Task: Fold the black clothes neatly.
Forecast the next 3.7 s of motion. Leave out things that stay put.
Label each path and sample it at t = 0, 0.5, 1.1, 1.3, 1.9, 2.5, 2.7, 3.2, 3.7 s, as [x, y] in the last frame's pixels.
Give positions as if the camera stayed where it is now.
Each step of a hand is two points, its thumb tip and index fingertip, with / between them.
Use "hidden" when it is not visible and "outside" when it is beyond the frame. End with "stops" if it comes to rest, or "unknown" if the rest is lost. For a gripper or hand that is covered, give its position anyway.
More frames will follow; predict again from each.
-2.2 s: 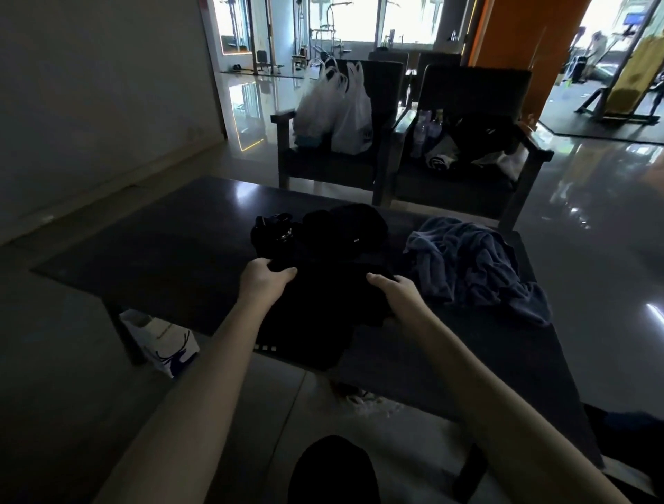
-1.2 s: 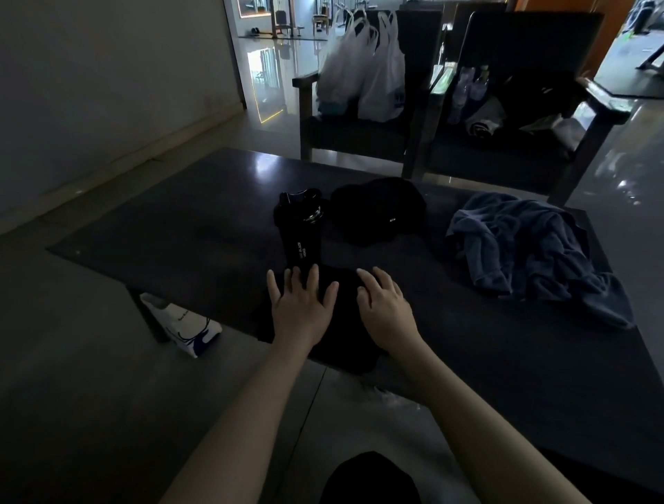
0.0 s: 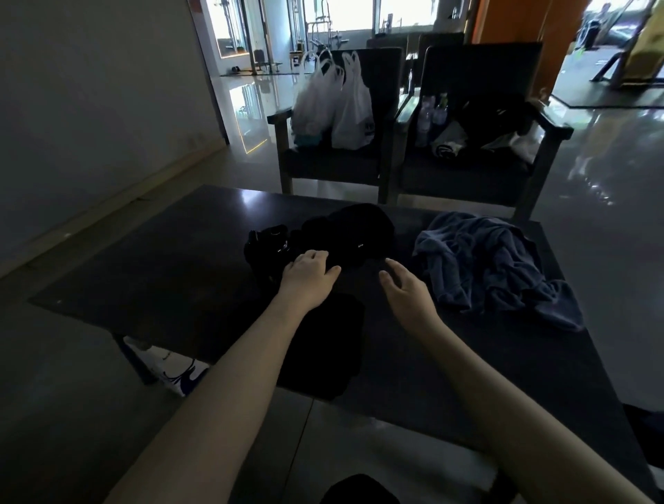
black sports T-shirt with white sleeve stripes: [351, 233] [357, 231] [369, 240] [393, 261] [450, 339] [468, 351] [472, 350] [477, 360] [440, 368]
left hand: [337, 265]/[325, 251] [346, 265]/[348, 226] [368, 251]/[355, 254] [404, 257]/[393, 264] [450, 296]/[425, 291] [468, 296]/[472, 302] [477, 272]/[487, 277] [512, 305]/[492, 277] [421, 315]/[457, 298]
right hand: [381, 271]/[388, 256] [402, 262]/[403, 253] [424, 265]/[416, 274] [443, 258]/[434, 278] [505, 313]/[498, 301] [534, 309]/[523, 303] [503, 307]/[502, 280] [502, 310]/[492, 306] [446, 305]/[419, 292]

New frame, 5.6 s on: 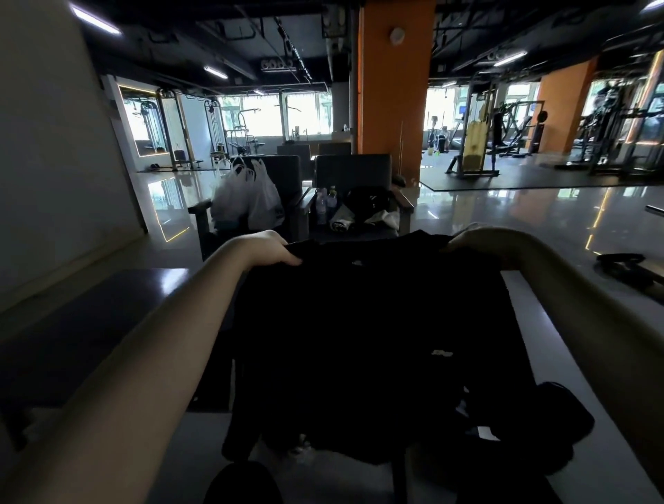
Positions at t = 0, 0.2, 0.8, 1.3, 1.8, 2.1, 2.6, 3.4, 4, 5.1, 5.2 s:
black sports T-shirt with white sleeve stripes: [368, 348] [368, 358] [355, 342] [354, 338] [353, 333] [354, 344] [354, 355] [350, 359] [351, 357] [348, 367] [347, 365]
left hand: [301, 264]/[295, 269] [299, 272]/[294, 269] [287, 276]/[292, 272] [294, 271]/[299, 270] [300, 270]/[301, 267] [324, 294]/[319, 286] [325, 338]/[319, 327] [297, 393]/[287, 387] [294, 395]/[284, 380] [278, 433]/[248, 426] [280, 433]/[246, 429]
right hand: [440, 254]/[440, 259] [436, 259]/[433, 265] [411, 265]/[411, 271] [404, 262]/[407, 267] [395, 269]/[399, 272] [385, 289]/[388, 285] [384, 330]/[391, 318] [426, 380]/[433, 383] [437, 415]/[430, 402] [442, 443]/[443, 436] [443, 458]/[444, 451]

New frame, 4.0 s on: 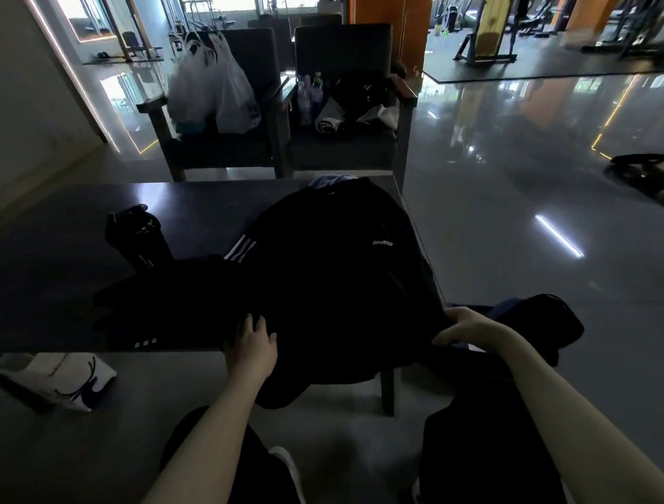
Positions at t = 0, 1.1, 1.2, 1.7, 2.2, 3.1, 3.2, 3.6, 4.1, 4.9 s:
black sports T-shirt with white sleeve stripes: [337, 286] [333, 297] [332, 294] [334, 301] [338, 319] [333, 301] [332, 295] [335, 268] [332, 260] [336, 266]
left hand: [272, 329]/[260, 312] [256, 368]/[222, 362] [259, 368]/[222, 363] [272, 388]/[258, 382] [270, 431]/[255, 423] [215, 336]/[204, 329] [211, 316]/[210, 310] [221, 290]/[214, 257] [249, 218]/[242, 232] [257, 248]/[243, 244]
right hand: [435, 346]/[427, 332] [437, 373]/[438, 365] [437, 386]/[438, 379] [438, 423]/[440, 418] [457, 418]/[448, 417] [480, 360]/[458, 322] [472, 345]/[458, 304] [455, 286]/[456, 257] [440, 232]/[440, 252] [424, 247]/[427, 255]

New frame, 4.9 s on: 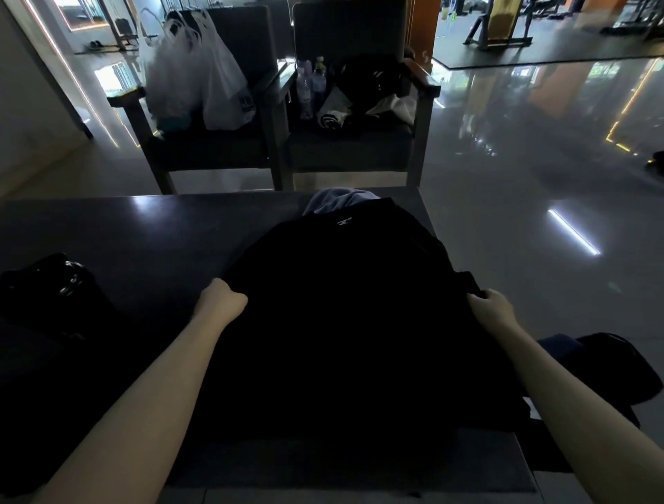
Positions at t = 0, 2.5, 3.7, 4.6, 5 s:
black sports T-shirt with white sleeve stripes: [348, 322] [348, 315] [393, 327] [355, 346] [356, 354]
left hand: [239, 299]/[221, 290] [463, 257]/[450, 244] [482, 245]/[506, 233] [415, 294]/[414, 273] [391, 284]/[399, 264]
right hand: [469, 294]/[471, 302] [479, 327]/[478, 313] [519, 297]/[522, 290] [453, 345]/[447, 326] [447, 344]/[445, 334]

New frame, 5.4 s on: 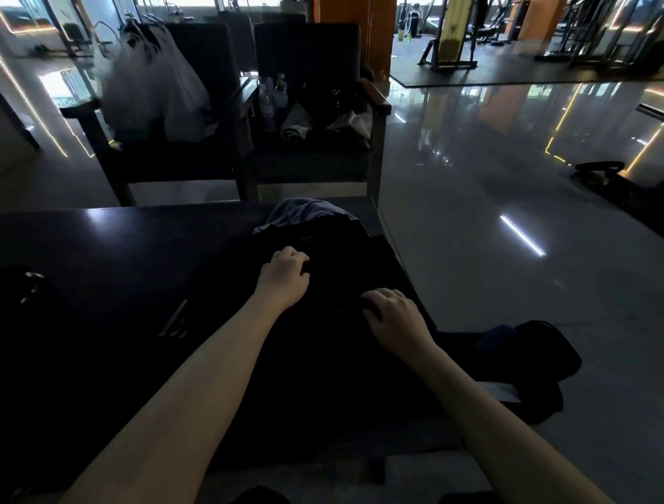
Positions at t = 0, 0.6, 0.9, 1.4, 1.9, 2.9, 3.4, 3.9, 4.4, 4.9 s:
black sports T-shirt with white sleeve stripes: [311, 333] [302, 338] [297, 341] [295, 339] [282, 338] [319, 331] [325, 332] [324, 330] [319, 333] [326, 335]
left hand: [309, 270]/[306, 253] [208, 291]/[201, 281] [198, 302]/[196, 303] [228, 287]/[230, 278] [197, 280]/[203, 278] [246, 333]/[244, 312] [259, 336]/[255, 306] [266, 360]/[257, 325] [292, 405]/[287, 356] [280, 421]/[300, 379]
right hand: [365, 307]/[359, 294] [277, 280]/[274, 255] [269, 277]/[270, 258] [235, 249]/[242, 277] [256, 252]/[250, 253] [294, 291]/[301, 269] [305, 311]/[317, 282] [299, 332]/[298, 309] [330, 373]/[331, 342] [397, 413]/[391, 373]

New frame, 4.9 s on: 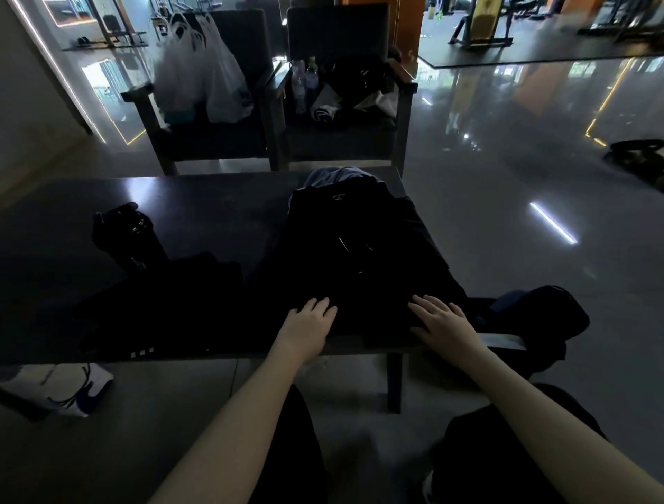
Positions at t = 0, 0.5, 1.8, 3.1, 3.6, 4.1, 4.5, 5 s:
black sports T-shirt with white sleeve stripes: [355, 265] [359, 265] [360, 255] [351, 241] [358, 242] [353, 240] [360, 275] [351, 292]
left hand: [319, 326]/[334, 299] [268, 320]/[280, 304] [254, 257]/[255, 259] [280, 211]/[270, 202] [324, 247]/[314, 227] [297, 280]/[301, 260] [297, 298]/[307, 275] [296, 310]/[281, 309]
right hand: [411, 325]/[407, 297] [461, 316]/[454, 310] [492, 260]/[487, 264] [416, 215]/[426, 204] [390, 251]/[399, 231] [401, 288]/[393, 274] [414, 309]/[408, 316] [371, 314]/[370, 286]

